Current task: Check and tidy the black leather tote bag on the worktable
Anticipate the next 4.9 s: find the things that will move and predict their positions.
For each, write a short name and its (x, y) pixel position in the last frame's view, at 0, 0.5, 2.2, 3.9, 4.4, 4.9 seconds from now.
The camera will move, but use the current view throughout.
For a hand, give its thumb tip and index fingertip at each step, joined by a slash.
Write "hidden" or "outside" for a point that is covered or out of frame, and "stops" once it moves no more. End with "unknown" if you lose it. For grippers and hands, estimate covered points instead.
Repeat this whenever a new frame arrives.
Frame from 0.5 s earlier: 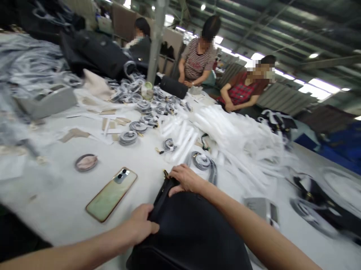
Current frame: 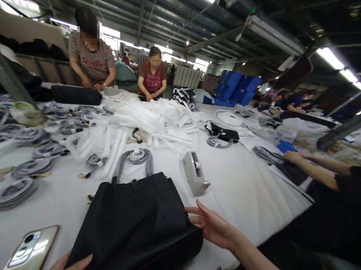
black leather tote bag: (135, 225) (15, 103) (240, 246) outside outside outside
right hand: (197, 201)/(187, 212) (100, 133)/(93, 133) (241, 186)/(230, 188) unknown

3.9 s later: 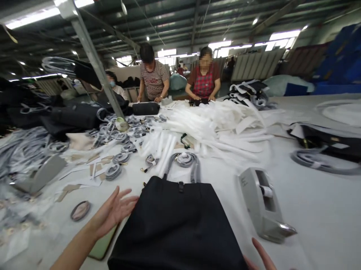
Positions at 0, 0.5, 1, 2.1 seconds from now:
left hand: (125, 184)/(137, 188) (145, 194)/(152, 201) (129, 224)/(136, 215) outside/(130, 234)

